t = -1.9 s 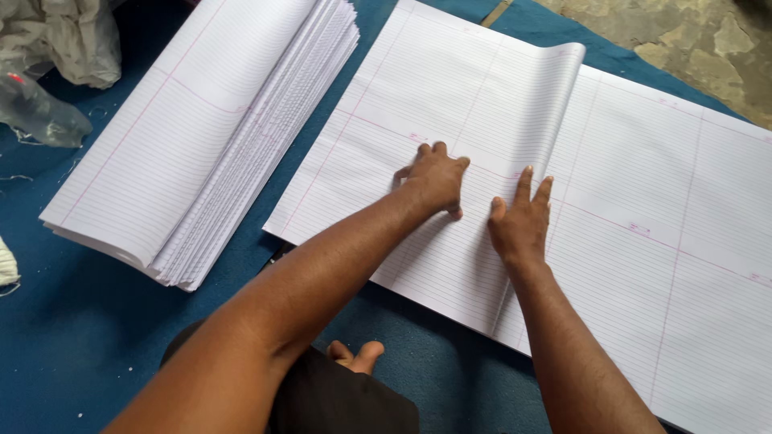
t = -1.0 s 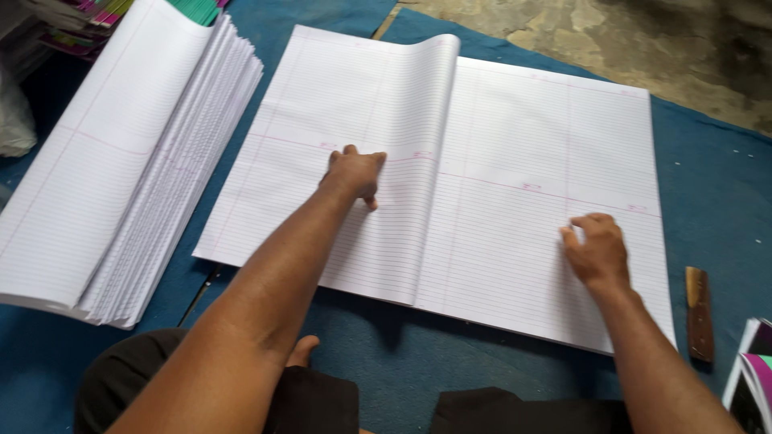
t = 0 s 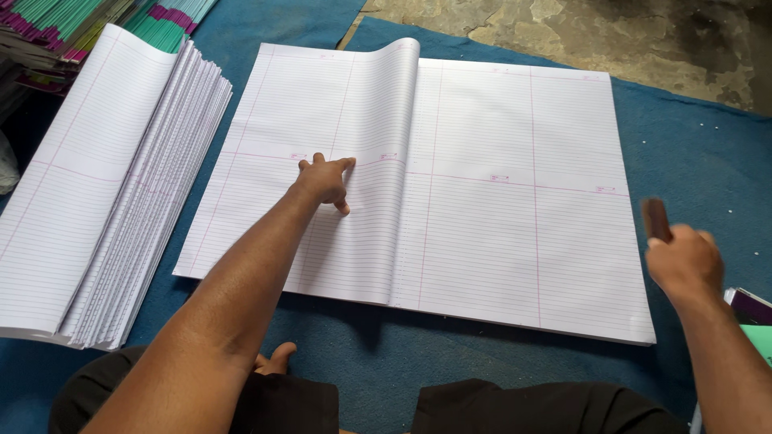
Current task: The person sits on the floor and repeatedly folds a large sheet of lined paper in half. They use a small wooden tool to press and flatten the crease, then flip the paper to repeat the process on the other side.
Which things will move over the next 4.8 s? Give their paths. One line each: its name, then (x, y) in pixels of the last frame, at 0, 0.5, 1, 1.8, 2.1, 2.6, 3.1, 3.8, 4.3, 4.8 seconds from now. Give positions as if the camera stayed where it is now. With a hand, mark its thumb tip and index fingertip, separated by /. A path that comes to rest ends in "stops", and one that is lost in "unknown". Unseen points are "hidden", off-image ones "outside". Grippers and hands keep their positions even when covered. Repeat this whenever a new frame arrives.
brown wooden creasing tool: (659, 231) (467, 194) (384, 218) (410, 127) (414, 92) (426, 60) (421, 80) (410, 179) (401, 269) (405, 293)
left hand: (345, 213)/(353, 160) (346, 210)/(357, 155) (347, 213)/(359, 157) (346, 209)/(362, 153) (343, 210)/(362, 156) (336, 202)/(362, 159) (346, 208)/(363, 158) (347, 209)/(353, 157) (347, 210)/(344, 172) (346, 208)/(344, 176)
right hand: (655, 246)/(668, 243) (483, 202)/(473, 179) (400, 230)/(389, 207) (423, 141)/(421, 121) (426, 108)/(428, 89) (434, 76)/(441, 56) (430, 98)/(432, 77) (423, 190)/(413, 169) (419, 277)/(401, 258) (423, 297)/(401, 280)

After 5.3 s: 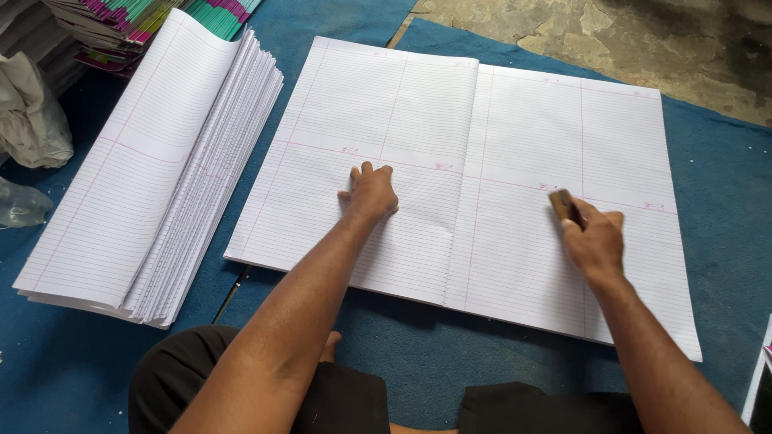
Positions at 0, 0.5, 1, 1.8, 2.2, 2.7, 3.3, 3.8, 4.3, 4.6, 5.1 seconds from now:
brown wooden creasing tool: (567, 213) (588, 235) stops
folded lined paper sheets: (365, 163) (369, 162) (368, 163) (443, 179) (427, 173) (414, 172) (398, 165) stops
left hand: (388, 206)/(391, 179) (394, 205)/(395, 180) (399, 197)/(391, 177) (346, 181)/(335, 170) (337, 176)/(339, 170) (336, 173)/(342, 172) (353, 177)/(343, 173) (344, 176)/(342, 171) stops
right hand: (567, 227)/(576, 204) (509, 204)/(515, 195) (458, 174)/(469, 181) (539, 189)/(542, 200) (472, 175)/(477, 171) (431, 191)/(462, 153) (407, 181)/(421, 147) (399, 182)/(412, 150) (397, 185)/(412, 154) stops

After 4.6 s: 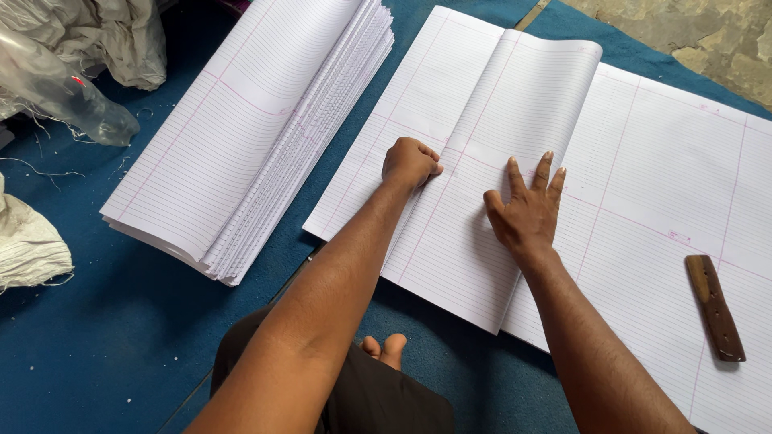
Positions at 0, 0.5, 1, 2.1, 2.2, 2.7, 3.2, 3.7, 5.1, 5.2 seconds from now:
brown wooden creasing tool: (715, 307) (715, 307) (715, 307) (715, 307) (712, 304) (698, 289) (541, 221) (533, 225) (596, 68) (595, 67)
left hand: (439, 166)/(437, 162) (440, 167)/(436, 164) (439, 170)/(436, 164) (481, 216)/(490, 163) (482, 216)/(492, 162) (479, 216)/(490, 164) (481, 217)/(492, 160) (474, 216)/(509, 153) (467, 202)/(505, 155) (465, 206)/(503, 158)
right hand: (493, 193)/(517, 161) (496, 191)/(521, 163) (490, 193)/(517, 163) (626, 241)/(645, 211) (667, 264)/(685, 239) (684, 288)/(697, 281) (537, 236)/(531, 206) (533, 238)/(530, 210) (592, 88)/(602, 67) (589, 90)/(602, 67)

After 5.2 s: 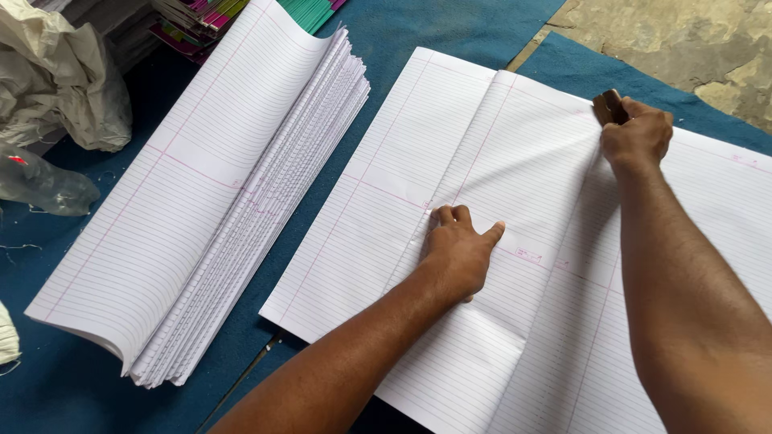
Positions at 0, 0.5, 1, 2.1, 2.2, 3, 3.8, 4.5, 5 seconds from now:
brown wooden creasing tool: (613, 112) (608, 162) (575, 260) outside outside outside outside outside outside
folded lined paper sheets: (499, 244) (499, 249) (498, 247) (495, 249) (493, 250) (487, 263) (478, 249) (605, 300) (581, 291)
left hand: (456, 284)/(501, 225) (458, 299)/(506, 226) (461, 295)/(480, 222) (469, 290)/(459, 234) (468, 289)/(459, 238) (518, 350)/(515, 289) (510, 286)/(512, 244) (627, 284)/(610, 261) (537, 270)/(551, 253)
right hand: (608, 132)/(623, 104) (601, 175)/(613, 144) (572, 257)/(568, 224) outside/(487, 431) outside/(486, 433) outside outside (666, 342)/(652, 326) (611, 342)/(595, 338)

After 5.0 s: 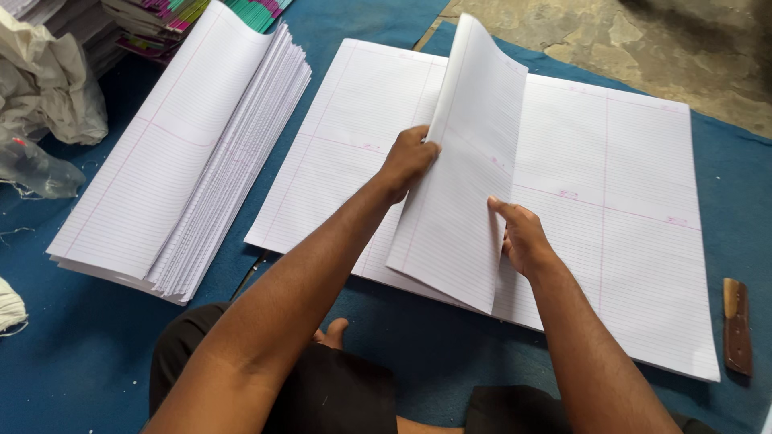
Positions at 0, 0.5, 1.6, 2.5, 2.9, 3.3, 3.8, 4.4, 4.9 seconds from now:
folded lined paper sheets: (468, 166) (443, 180) (188, 121) (180, 148) (178, 132) stops
left hand: (435, 151)/(445, 144) (400, 178)/(393, 167) (135, 113)/(128, 93) (132, 142)/(126, 137) (156, 125)/(143, 85) (301, 148)/(314, 131) (403, 219)/(407, 203) (542, 270)/(547, 265) (567, 273)/(581, 265)
right hand: (493, 198)/(492, 213) (460, 212)/(479, 206) (176, 155)/(208, 141) (170, 179)/(235, 151) (201, 166)/(246, 156) (351, 192)/(362, 179) (471, 244)/(488, 223) (651, 297)/(676, 290) (676, 315)/(688, 319)

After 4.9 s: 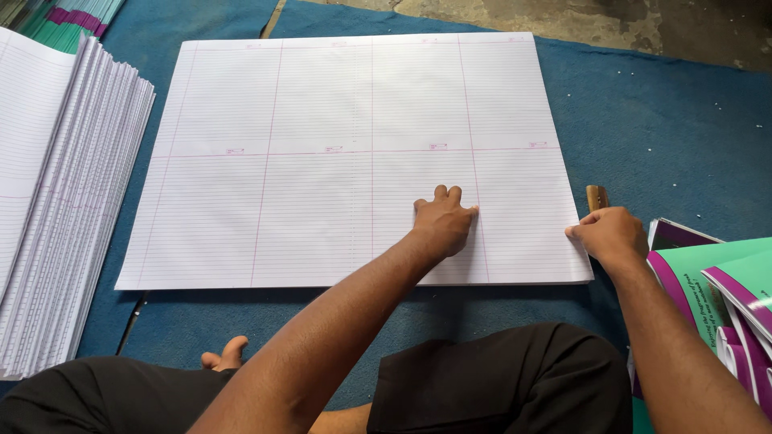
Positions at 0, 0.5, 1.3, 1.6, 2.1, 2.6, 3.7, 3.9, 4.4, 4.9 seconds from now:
left hand: (461, 223)/(475, 211) (459, 224)/(476, 209) (457, 225)/(476, 209) (457, 226)/(476, 210) (457, 224)/(476, 209) (477, 226)/(480, 221) (486, 123)/(498, 137) (479, 116)/(494, 130) (510, 113)/(497, 119) (531, 126)/(495, 118)
right hand: (568, 234)/(579, 234) (571, 233)/(580, 231) (576, 217)/(585, 211) (576, 235)/(581, 238) (577, 254)/(585, 254) (584, 261)/(584, 275) (549, 275)/(574, 288) (557, 279)/(584, 293) stops

